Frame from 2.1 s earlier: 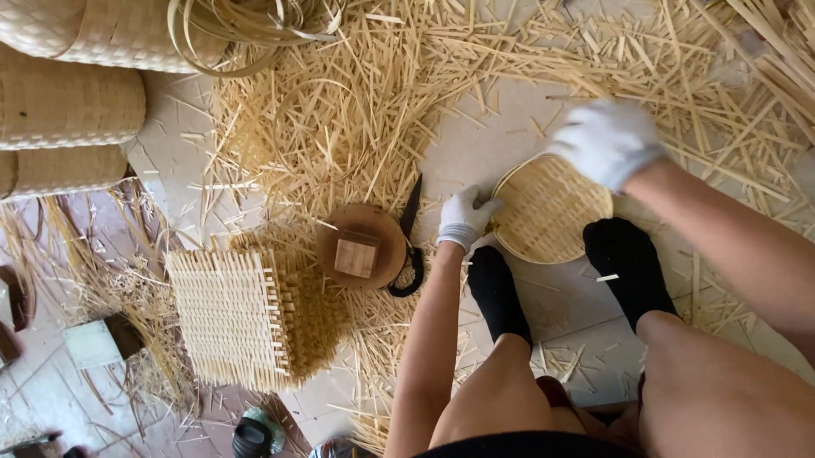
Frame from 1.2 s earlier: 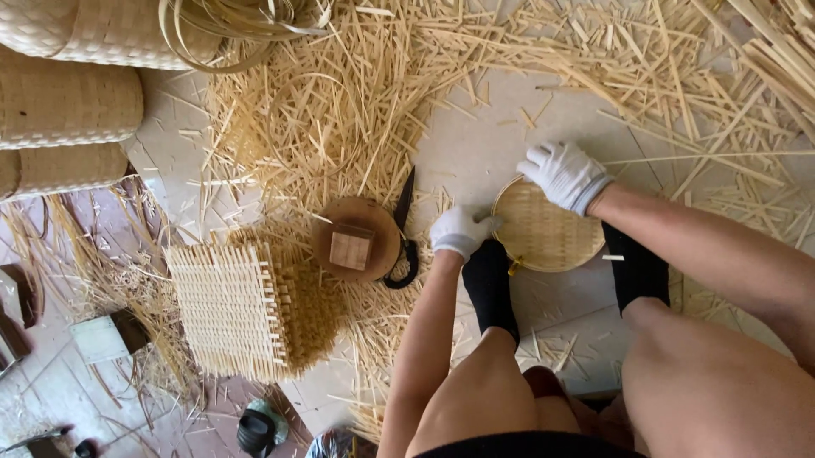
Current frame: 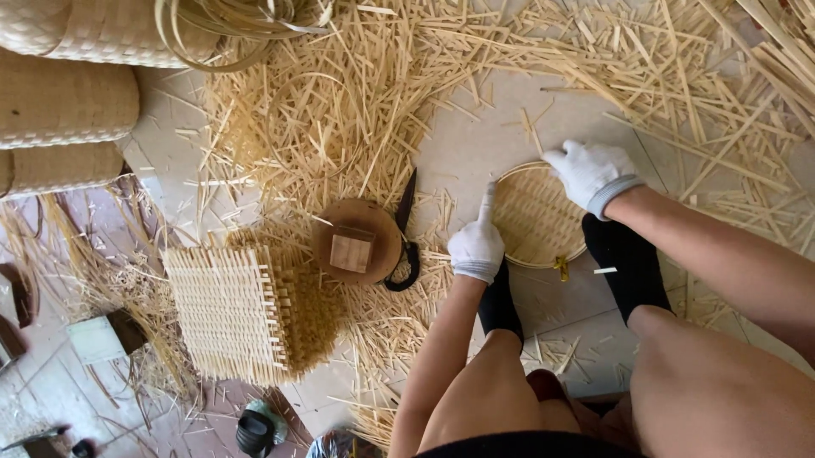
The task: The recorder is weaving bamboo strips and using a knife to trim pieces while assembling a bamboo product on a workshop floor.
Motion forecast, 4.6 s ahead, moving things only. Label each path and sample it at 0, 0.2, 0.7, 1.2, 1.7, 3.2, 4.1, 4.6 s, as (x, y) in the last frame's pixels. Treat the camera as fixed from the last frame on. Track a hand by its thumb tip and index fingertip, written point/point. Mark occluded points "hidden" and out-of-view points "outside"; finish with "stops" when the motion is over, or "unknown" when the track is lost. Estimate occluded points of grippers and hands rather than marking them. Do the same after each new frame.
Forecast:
round woven bamboo tray: (540, 215) (538, 212) (530, 214) (532, 204) (535, 211) (544, 224) stops
left hand: (488, 226)/(485, 180) (485, 227)/(483, 178) (520, 168)/(522, 154) (481, 207)/(474, 209) (481, 219)/(481, 170) (497, 204)/(488, 197) (504, 198)/(490, 205) (502, 199)/(491, 208)
right hand: (555, 173)/(550, 158) (562, 170)/(550, 153) (551, 169)/(552, 154) (540, 150)/(551, 141) (551, 164)/(544, 148) (532, 176)/(532, 173) (549, 197)/(563, 161) (525, 185)/(520, 172)

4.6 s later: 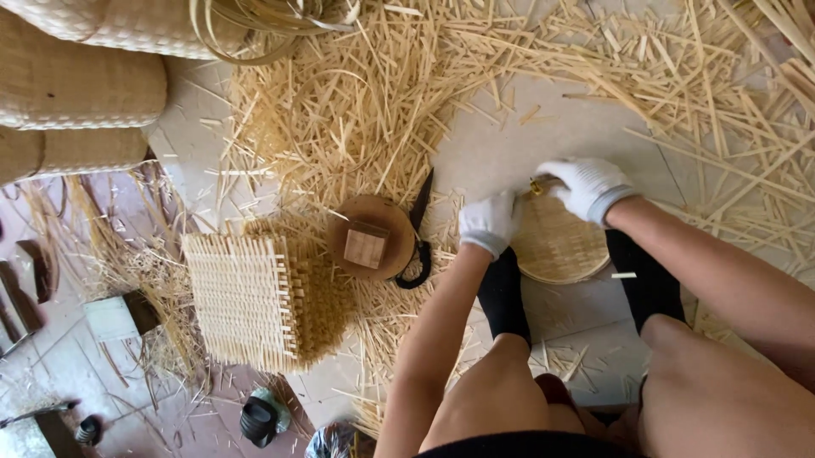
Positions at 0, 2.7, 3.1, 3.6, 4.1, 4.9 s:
round wooden mold with block handle: (371, 238) (371, 238) (373, 234) (522, 218) (540, 212) (533, 206)
square woven bamboo mat: (239, 300) (574, 203) (529, 204) (528, 209) (533, 207) (531, 202)
left hand: (519, 203)/(507, 212) (563, 311)/(581, 295) (399, 241)/(362, 211) (526, 239)/(504, 184) (549, 237)/(531, 177) (542, 233)/(531, 172)
right hand: (543, 191)/(539, 178) (684, 189)/(666, 194) (595, 205)/(578, 197) (590, 193)/(593, 189) (593, 195)/(594, 190) (593, 190)/(599, 184)

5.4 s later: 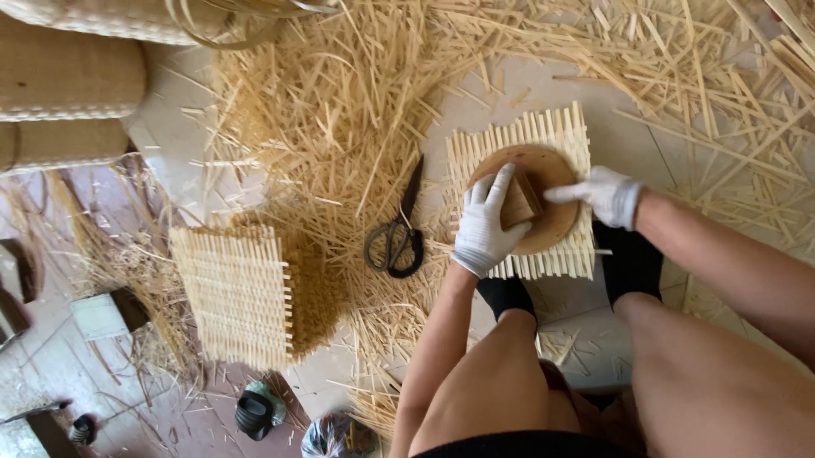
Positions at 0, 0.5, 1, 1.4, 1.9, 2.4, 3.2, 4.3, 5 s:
square woven bamboo mat: (522, 193) (492, 180) (516, 170) (510, 170) (509, 167) (512, 180) (519, 187) (507, 165) (514, 163)
left hand: (524, 230)/(506, 165) (381, 205)/(378, 193) (498, 221)/(498, 184) (500, 246)/(501, 185) (491, 235)/(502, 185) (496, 252)/(514, 195) (490, 187)/(463, 135) (542, 237)/(512, 171) (537, 234)/(530, 185)
right hand: (562, 186)/(578, 190) (539, 184)/(507, 182) (587, 178)/(533, 179) (555, 237)/(534, 174) (559, 225)/(535, 173) (561, 230)/(534, 178) (550, 210)/(529, 119) (539, 239)/(525, 151) (505, 193)/(506, 135)

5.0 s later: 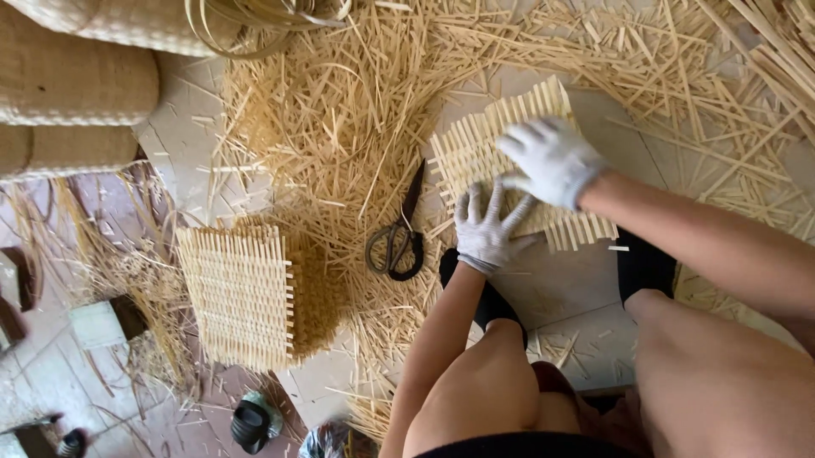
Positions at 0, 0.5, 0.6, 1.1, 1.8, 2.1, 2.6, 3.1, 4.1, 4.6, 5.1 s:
square woven bamboo mat: (520, 172) (531, 178) (531, 181) (524, 189) (518, 186) (518, 191) (536, 176) (523, 182) (520, 188) (519, 186) (535, 189)
left hand: (541, 242)/(534, 193) (546, 242)/(542, 195) (547, 248)/(542, 197) (497, 202)/(464, 191) (486, 200)/(465, 191) (442, 195)/(435, 191) (309, 155)/(310, 148) (287, 210)/(263, 205) (441, 263)/(429, 278) (414, 336)/(409, 333) (447, 150)/(434, 140)
right hand: (510, 200)/(511, 144) (485, 164)/(495, 130) (489, 168)/(493, 122) (556, 181)/(592, 159) (559, 180)/(580, 158) (548, 196)/(520, 194) (545, 196)/(535, 188) (538, 203)/(528, 196) (528, 217)/(524, 199) (525, 218)/(522, 202) (547, 211)/(522, 198)

